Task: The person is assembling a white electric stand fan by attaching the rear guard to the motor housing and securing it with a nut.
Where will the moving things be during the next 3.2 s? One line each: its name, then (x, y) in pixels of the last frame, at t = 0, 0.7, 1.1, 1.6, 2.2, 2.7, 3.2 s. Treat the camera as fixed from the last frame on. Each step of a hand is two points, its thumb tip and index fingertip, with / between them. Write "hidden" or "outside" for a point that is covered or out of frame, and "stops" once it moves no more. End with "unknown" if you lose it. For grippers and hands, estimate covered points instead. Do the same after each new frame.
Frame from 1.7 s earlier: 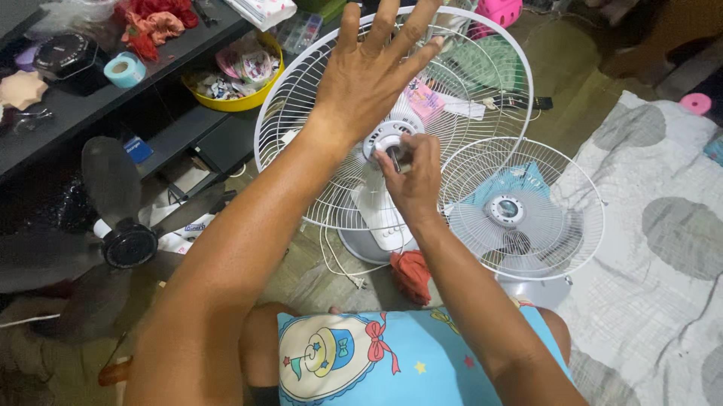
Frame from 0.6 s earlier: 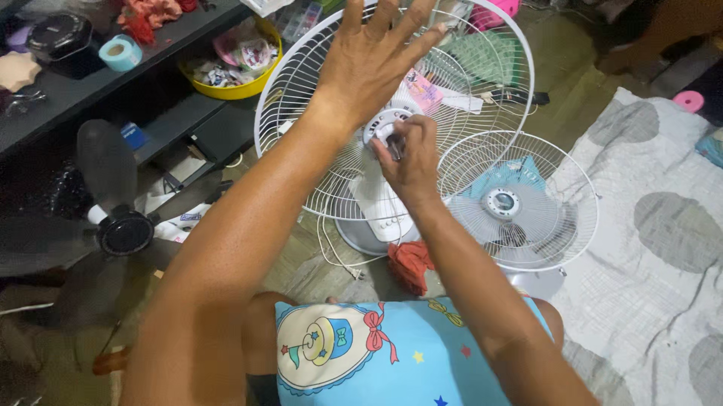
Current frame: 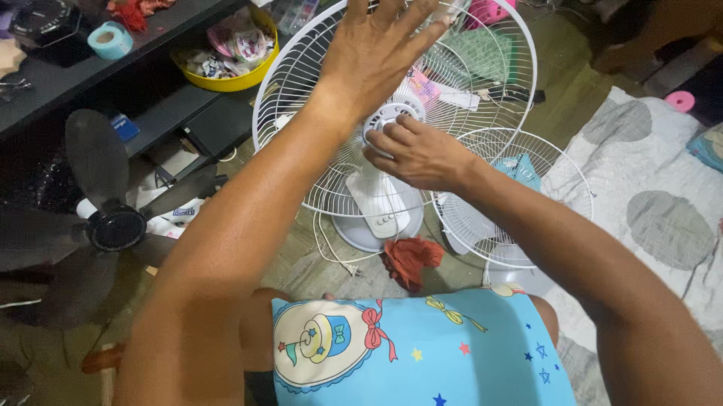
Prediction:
right hand: (391, 161)/(369, 149) (386, 144)/(389, 123) (377, 136)/(406, 129) (391, 157)/(384, 120) (405, 147)/(383, 126) (378, 146)/(404, 123) (376, 151)/(405, 120)

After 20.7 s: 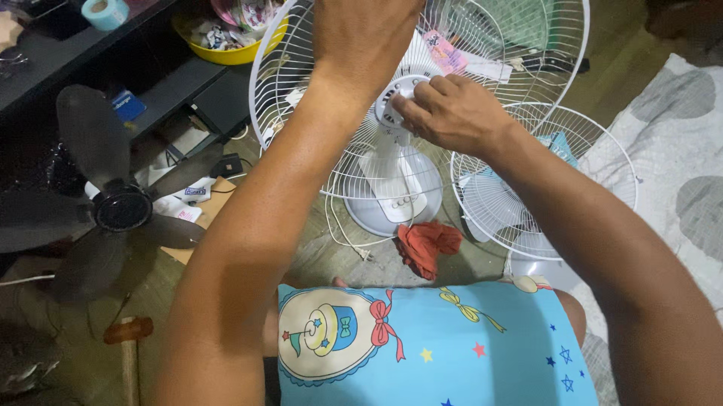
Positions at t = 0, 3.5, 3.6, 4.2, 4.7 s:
white wire rear fan guard: hidden (418, 82) (419, 81) (412, 72) (406, 72)
right hand: (407, 124)/(396, 100) (395, 120)/(407, 94) (395, 120)/(408, 93) (399, 124)/(411, 90) (503, 196)/(504, 190)

